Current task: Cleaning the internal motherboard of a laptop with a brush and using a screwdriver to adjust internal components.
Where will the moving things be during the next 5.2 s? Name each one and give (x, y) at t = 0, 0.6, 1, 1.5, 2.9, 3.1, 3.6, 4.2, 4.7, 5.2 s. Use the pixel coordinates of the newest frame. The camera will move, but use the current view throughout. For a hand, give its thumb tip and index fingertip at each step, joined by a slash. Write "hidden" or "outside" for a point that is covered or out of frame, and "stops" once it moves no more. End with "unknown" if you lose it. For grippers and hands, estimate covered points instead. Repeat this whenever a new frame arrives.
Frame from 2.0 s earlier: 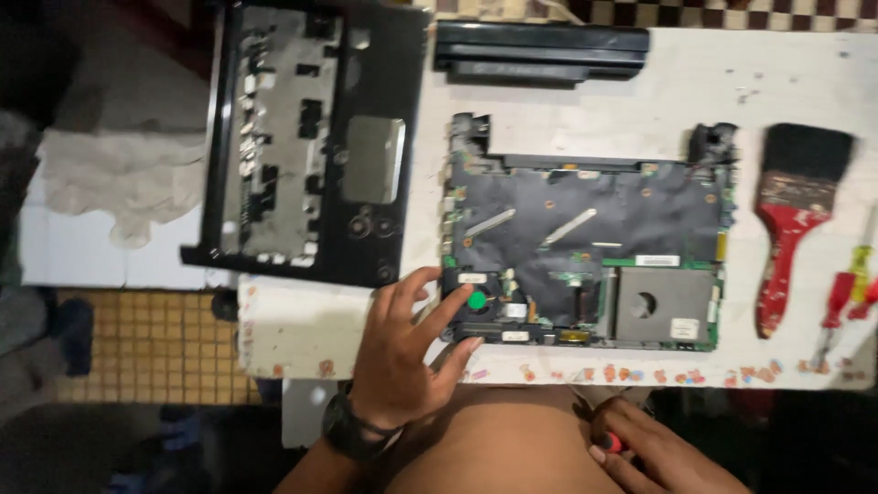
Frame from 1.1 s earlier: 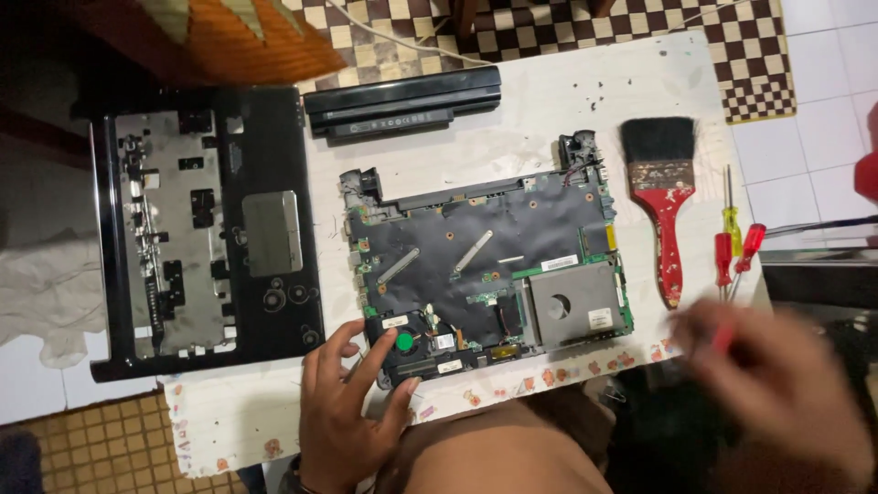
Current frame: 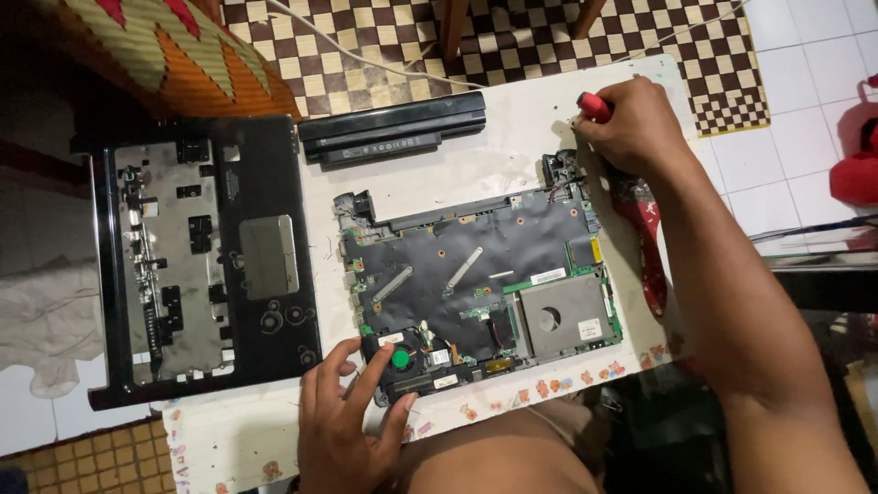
red-handled screwdriver with black neck: (594, 107) (592, 106) (608, 135) (570, 384) (527, 377) (526, 378) (604, 378) (558, 400) (546, 393) (461, 395)
tiny screw: hidden hidden hidden (509, 384) (468, 363) (464, 364) (441, 350) (446, 357) (440, 367) hidden
left hand: (408, 397)/(388, 348) (407, 396)/(387, 350) (400, 398)/(364, 353) (505, 398)/(501, 384) (460, 370)/(459, 355) (455, 372)/(459, 364) (435, 355)/(449, 360) (434, 360)/(448, 361) (425, 368)/(440, 369) (379, 405)/(356, 380)
right hand: (577, 121)/(593, 132) (577, 120)/(588, 128) (574, 155)/(574, 160) (519, 392)/(514, 390) (500, 390)/(475, 359) (499, 390)/(475, 366) (627, 404)/(591, 365) (551, 410)/(542, 377) (526, 402)/(526, 373) (448, 413)/(454, 384)

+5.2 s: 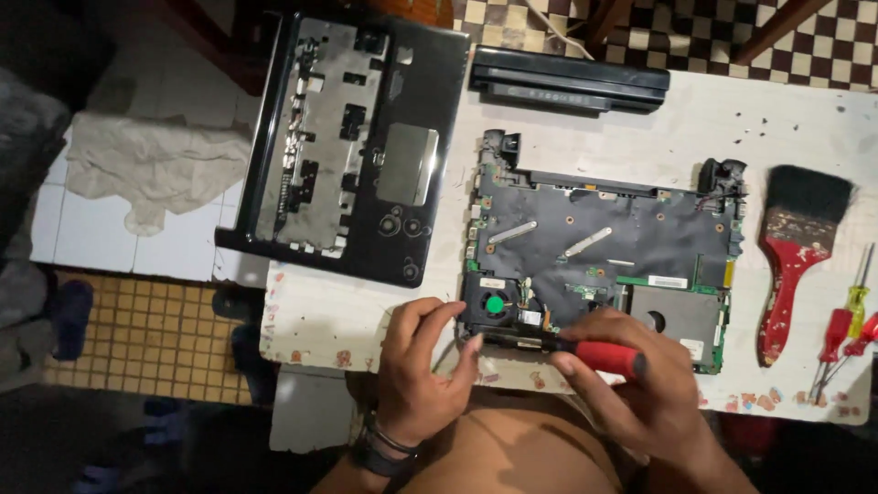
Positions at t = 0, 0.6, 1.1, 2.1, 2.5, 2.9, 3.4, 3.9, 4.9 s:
red-handled screwdriver with black neck: (579, 351) (517, 334) (491, 339) (475, 344) (470, 345) (471, 343) (473, 341) (475, 339) (472, 333)
left hand: (474, 335)/(460, 304) (477, 337)/(458, 302) (472, 333)/(473, 324) (479, 359)/(476, 327) (475, 358)/(482, 329) (460, 365)/(474, 344) (465, 366)/(487, 342) (473, 348)/(484, 290) (474, 349)/(482, 281)
right hand: (558, 363)/(575, 339) (492, 349)/(501, 325) (466, 354)/(500, 337) (457, 363)/(459, 340) (466, 372)/(473, 350) (460, 369)/(487, 357) (461, 372)/(473, 350) (464, 352)/(486, 336) (455, 356)/(478, 337)

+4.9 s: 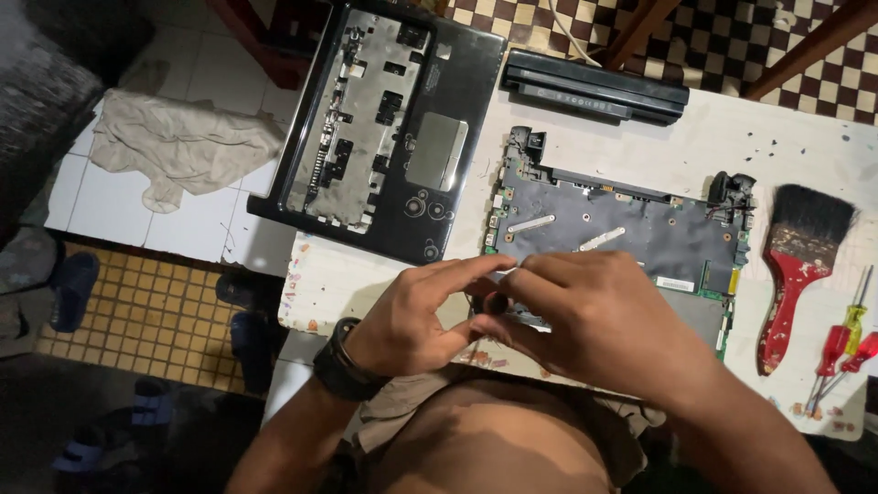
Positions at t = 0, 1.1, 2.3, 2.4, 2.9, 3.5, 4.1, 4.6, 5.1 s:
red-handled screwdriver with black neck: (495, 302) (587, 271) (558, 248) (562, 250) (584, 266) (603, 269) (587, 276) (564, 276) (586, 258)
left hand: (494, 321)/(507, 256) (509, 333)/(496, 267) (510, 328)/(493, 263) (501, 308)/(488, 256) (506, 299)/(517, 276) (515, 302)/(516, 267) (511, 303)/(514, 260) (511, 294)/(517, 252) (506, 295)/(511, 267)
right hand: (479, 320)/(502, 304) (595, 273)/(616, 261) (560, 251)/(582, 236) (572, 251)/(591, 241) (617, 257)/(623, 240) (646, 257)/(650, 246) (623, 276)/(631, 251) (585, 290)/(576, 260) (606, 272)/(606, 239)

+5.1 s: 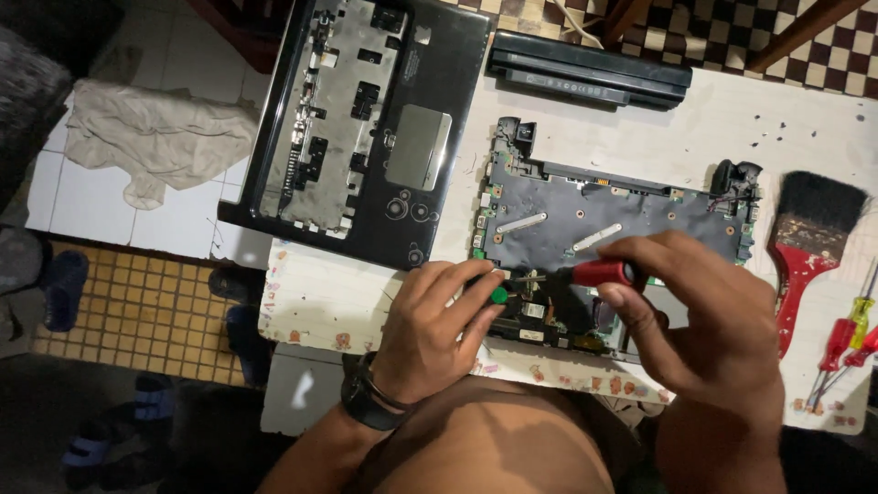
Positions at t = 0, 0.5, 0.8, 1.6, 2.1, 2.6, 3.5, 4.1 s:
red-handled screwdriver with black neck: (579, 274) (568, 281) (567, 273) (577, 314) (567, 322) (564, 322) (544, 316) (544, 328)
left hand: (496, 303)/(500, 275) (490, 305)/(498, 285) (488, 302)/(501, 284) (476, 312)/(496, 283) (457, 323)/(495, 283) (446, 312)/(484, 282) (483, 331)/(551, 296) (525, 329)/(558, 297)
right hand: (601, 291)/(600, 252) (586, 294)/(587, 264) (582, 285)/(587, 256) (585, 326)/(591, 303) (580, 335)/(581, 313) (574, 338)/(581, 313) (577, 345)/(544, 321) (562, 349)/(539, 324)

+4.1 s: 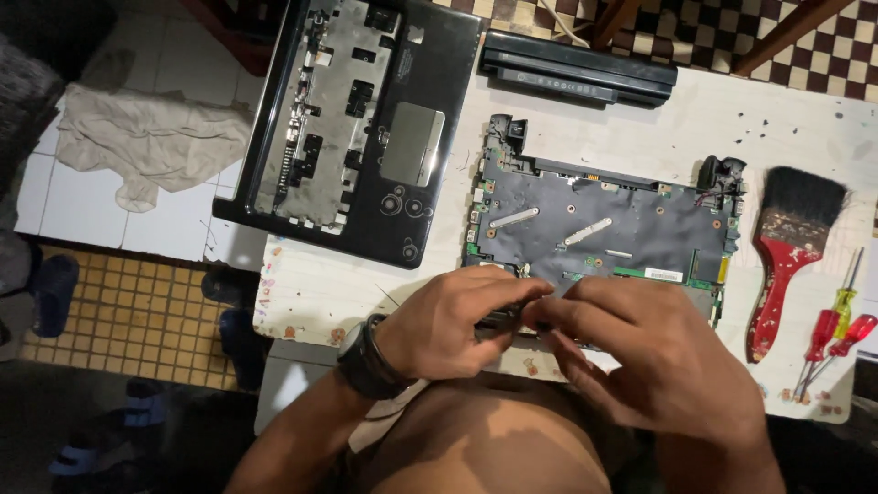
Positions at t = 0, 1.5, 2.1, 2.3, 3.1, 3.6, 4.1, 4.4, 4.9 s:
left hand: (518, 322)/(549, 289) (521, 329)/(553, 273) (492, 320)/(538, 277) (455, 307)/(482, 283) stops
right hand: (554, 338)/(530, 314) (523, 347)/(562, 306) (537, 335)/(530, 319) (542, 337)/(531, 316) (536, 336)/(527, 297) (524, 344)/(552, 332) (533, 349)/(530, 330) (522, 345)/(536, 324) (533, 346)/(530, 322)

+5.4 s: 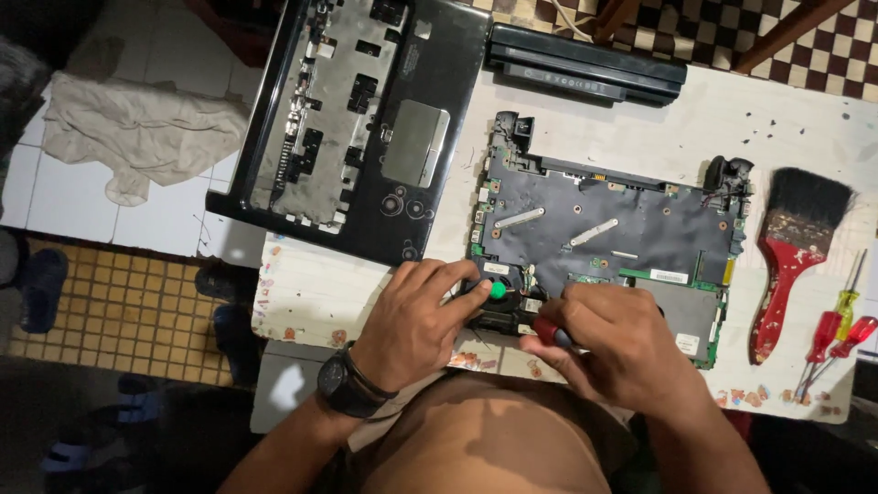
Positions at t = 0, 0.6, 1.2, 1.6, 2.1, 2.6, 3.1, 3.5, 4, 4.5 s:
red-handled screwdriver with black neck: (547, 329) (772, 342) (762, 347) (725, 369) (690, 364) (694, 375) (700, 366) (625, 345) (618, 337) (618, 337)
left hand: (458, 308)/(487, 285) (480, 310)/(487, 277) (443, 316)/(487, 285) (500, 334)/(516, 309) (476, 332)/(519, 321) (473, 333)/(518, 324) (501, 334)/(515, 323) (512, 330)/(518, 320) (508, 322)/(520, 312) (513, 321)/(520, 311)
right hand: (526, 340)/(553, 330) (818, 366)/(796, 327) (803, 358)/(784, 339) (763, 373)/(746, 359) (698, 361)/(690, 354) (703, 384)/(687, 365) (654, 339)/(655, 324) (597, 319)/(607, 298) (598, 302)/(609, 286) (598, 301)/(607, 289)

